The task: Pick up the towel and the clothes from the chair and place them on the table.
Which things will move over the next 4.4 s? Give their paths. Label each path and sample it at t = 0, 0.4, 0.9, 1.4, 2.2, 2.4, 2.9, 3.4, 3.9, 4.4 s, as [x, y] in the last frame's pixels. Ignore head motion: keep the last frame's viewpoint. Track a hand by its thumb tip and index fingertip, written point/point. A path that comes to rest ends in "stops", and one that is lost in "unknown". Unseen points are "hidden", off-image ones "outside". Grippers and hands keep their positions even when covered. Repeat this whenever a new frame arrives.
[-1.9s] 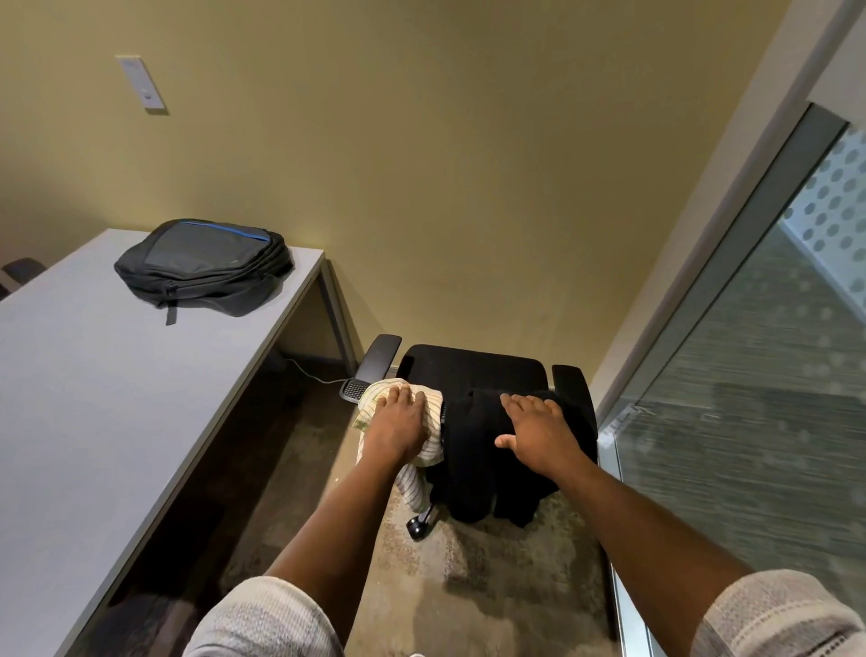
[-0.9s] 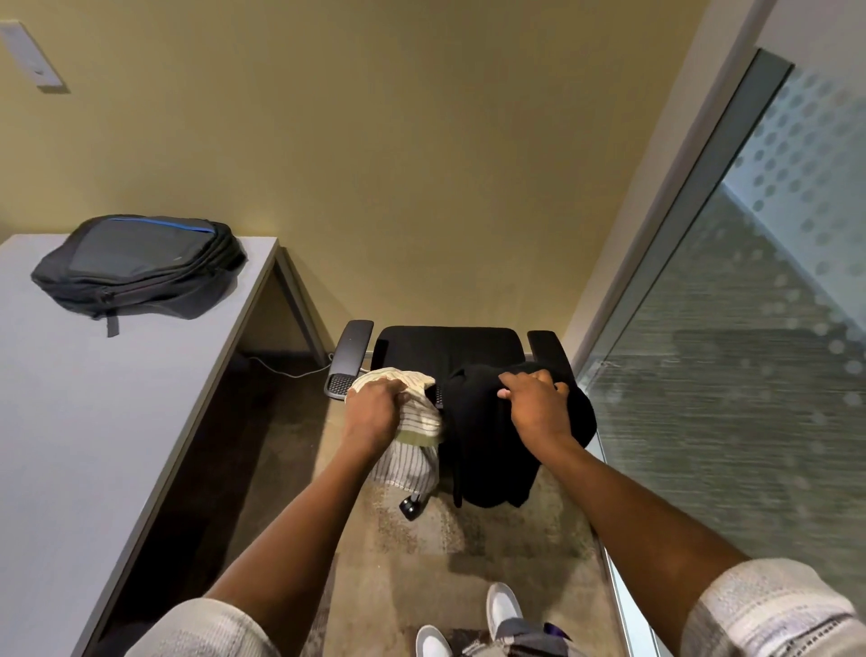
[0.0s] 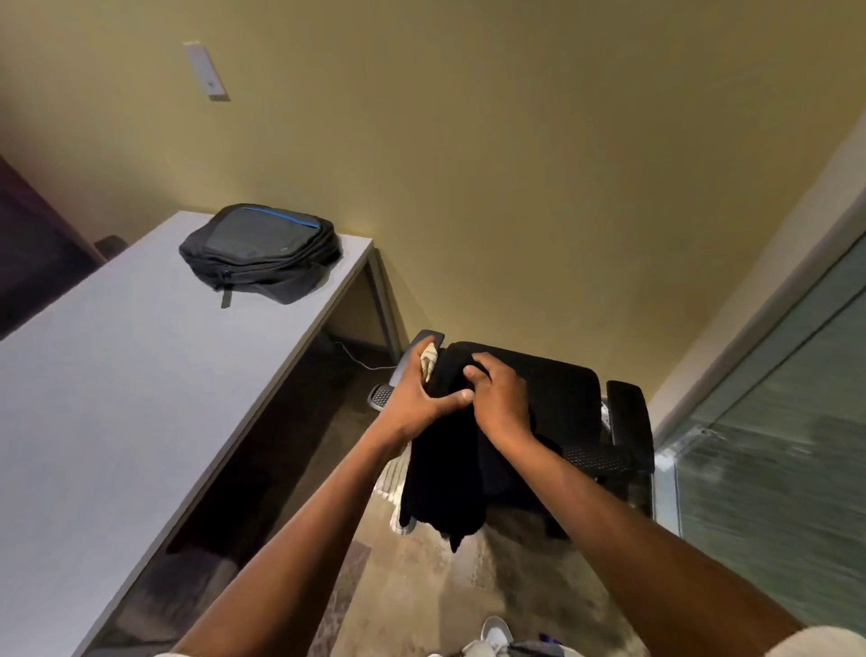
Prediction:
green and cream striped towel: [395, 471] [330, 467] [219, 431] [32, 421] outside outside outside outside [52, 427] [52, 427]
black long-sleeved garment: [447, 454] [374, 417] [243, 371] [36, 344] outside outside outside outside outside outside
left hand: [475, 402]/[439, 346] [378, 384]/[355, 338] [199, 339]/[178, 302] [11, 316]/outside outside outside outside outside [3, 402]/outside [11, 424]/outside
right hand: [473, 366]/[466, 359] [371, 348]/[369, 338] [236, 371]/[272, 306] [59, 364]/[84, 304] outside outside outside outside/[3, 314] [34, 376]/[49, 359] [42, 378]/[34, 357]

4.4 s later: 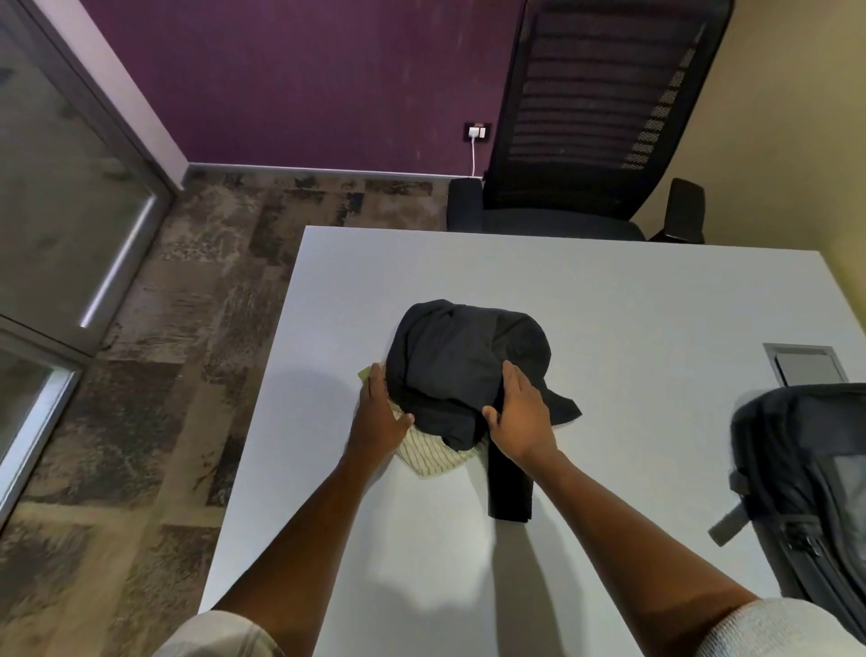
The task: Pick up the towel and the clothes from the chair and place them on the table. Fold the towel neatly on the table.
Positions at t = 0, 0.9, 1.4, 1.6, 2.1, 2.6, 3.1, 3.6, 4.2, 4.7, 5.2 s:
green and cream striped towel: [428, 454] [419, 441] [450, 465] [457, 484] [470, 504] [480, 529] [492, 532] [475, 501] [458, 520] outside outside
left hand: [417, 414]/[382, 368] [433, 463]/[425, 457] [441, 457]/[439, 451] [431, 464]/[431, 463] [417, 484]/[398, 470] [382, 492]/[369, 488] [318, 489]/[335, 462] [269, 414]/[275, 413] [174, 354]/[184, 334] [183, 618]/[191, 602] outside
right hand: [483, 409]/[505, 366] [492, 488]/[494, 453] [476, 476]/[475, 458] [492, 473]/[491, 474] [527, 485]/[536, 495] [578, 483]/[583, 497] [679, 497]/[667, 507] [777, 454]/[743, 454] outside outside outside

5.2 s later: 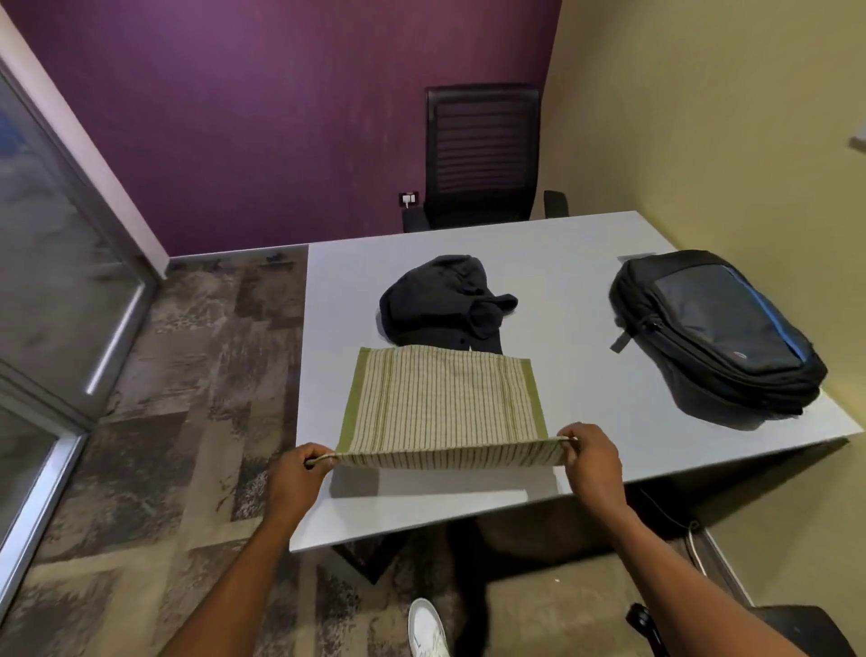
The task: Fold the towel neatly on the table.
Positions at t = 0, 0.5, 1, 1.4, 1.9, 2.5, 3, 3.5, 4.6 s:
green and cream striped towel: [444, 410] [446, 461] [447, 478] [444, 459] [442, 423] [440, 412] [439, 417] [455, 435] [466, 447]
left hand: [332, 464]/[334, 463] [329, 538]/[333, 537] [327, 536]/[329, 535] [315, 472]/[319, 464] [342, 384]/[340, 384] [347, 372]/[347, 375] [345, 384]/[343, 379] [347, 436]/[343, 433] [351, 485]/[345, 488]
right hand: [570, 447]/[558, 443] [592, 524]/[579, 514] [599, 525]/[588, 516] [580, 462]/[584, 461] [551, 389]/[549, 391] [538, 380]/[541, 377] [517, 410]/[534, 382] [522, 435]/[514, 415] [415, 544]/[422, 541]

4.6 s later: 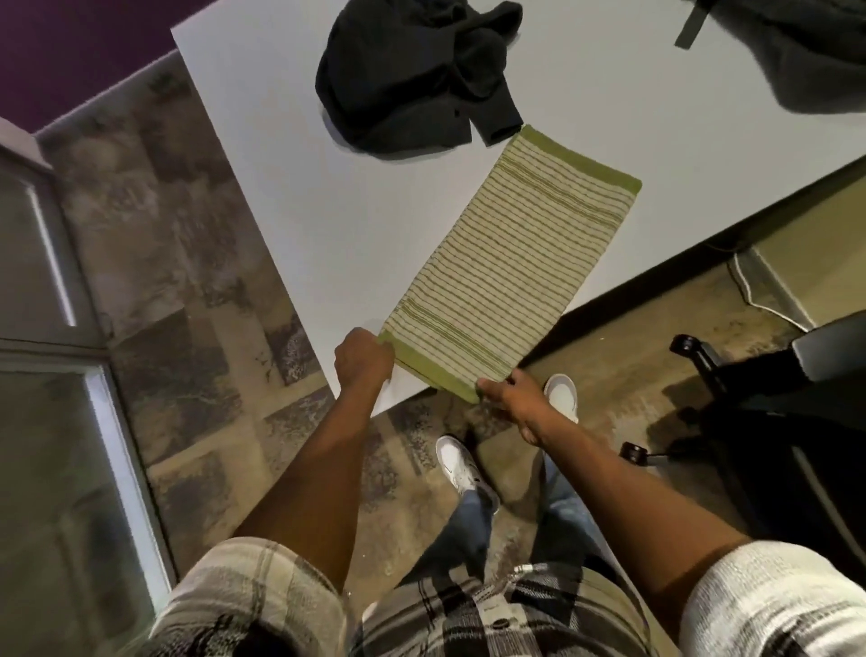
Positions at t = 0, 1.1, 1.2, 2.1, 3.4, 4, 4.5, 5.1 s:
green and cream striped towel: [506, 263] [493, 289] [491, 280] [550, 206] [520, 217] stops
left hand: [385, 350]/[379, 353] [363, 313]/[359, 303] [361, 293]/[366, 285] [494, 133]/[499, 125] [503, 218]/[462, 193] [478, 218]/[431, 200] [530, 304]/[521, 279] [498, 295]/[499, 282]
right hand: [477, 384]/[482, 376] [486, 400]/[481, 388] [489, 404]/[480, 377] [612, 206]/[617, 219] [529, 213]/[525, 178] [540, 203]/[533, 170] [606, 256]/[582, 235] [611, 247]/[590, 236]

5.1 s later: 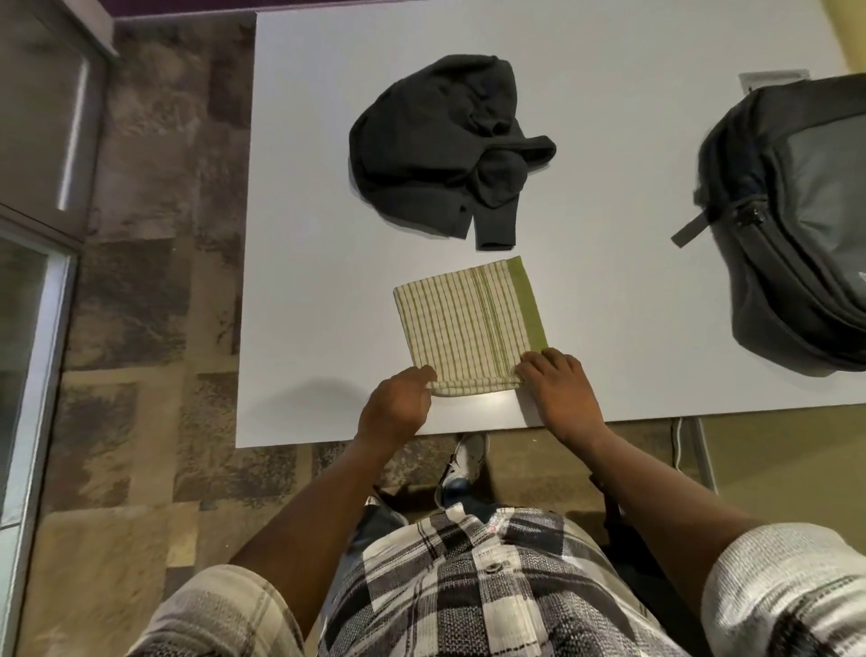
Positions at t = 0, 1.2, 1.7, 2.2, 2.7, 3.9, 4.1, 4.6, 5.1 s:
green and cream striped towel: [470, 328] [449, 333] [451, 329] [449, 323] [449, 323] [446, 346] [450, 351] [523, 309] [616, 220]
left hand: [421, 390]/[429, 378] [374, 334]/[378, 339] [375, 316]/[378, 327] [441, 366]/[425, 322] [445, 376]/[427, 325] [393, 362]/[389, 349] [401, 371]/[393, 352] [478, 328]/[464, 301] [580, 237]/[556, 191]
right hand: [537, 391]/[525, 374] [520, 329]/[524, 320] [510, 289]/[517, 267] [446, 361]/[448, 326] [466, 356]/[470, 317] [503, 368]/[518, 349] [509, 369]/[522, 357] [582, 327]/[592, 318] [665, 247]/[672, 238]

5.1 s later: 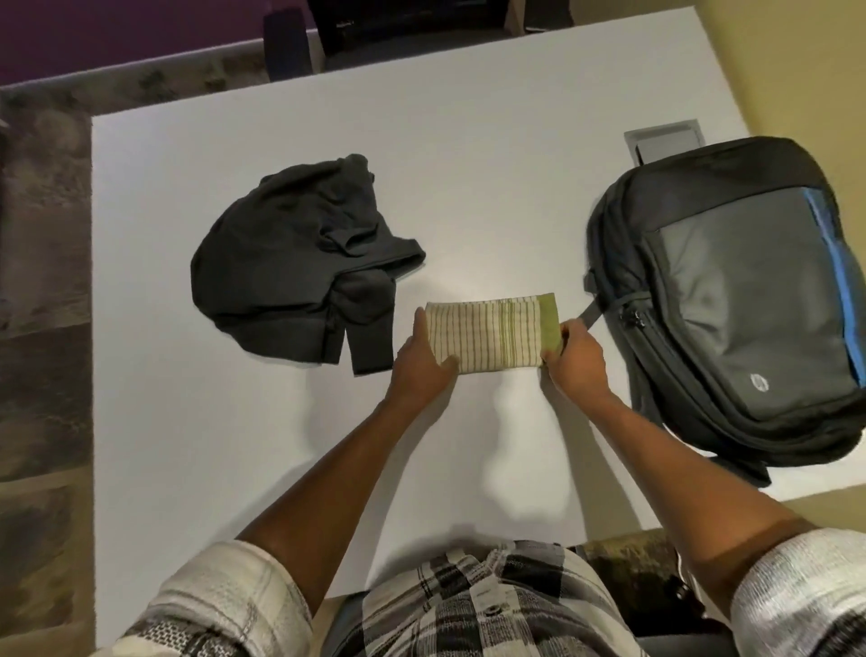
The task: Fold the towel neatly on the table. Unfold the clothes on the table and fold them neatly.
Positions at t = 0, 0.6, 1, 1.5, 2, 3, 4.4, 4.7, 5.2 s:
green and cream striped towel: [492, 333] [499, 221] [499, 198] [494, 194] stops
black long-sleeved garment: [302, 264] [302, 264] [302, 264] [302, 264] [302, 264] [291, 317] [133, 387] [83, 354] [72, 361]
left hand: [452, 360]/[423, 308] [467, 237]/[434, 186] [464, 211]/[431, 167] [464, 253]/[450, 209] [384, 279]/[373, 239] [335, 393]/[345, 390] outside outside outside
right hand: [552, 352]/[559, 339] [561, 240]/[563, 228] [563, 217]/[566, 201] [541, 240]/[551, 200] [484, 273]/[486, 235] [379, 416]/[376, 371] outside unknown

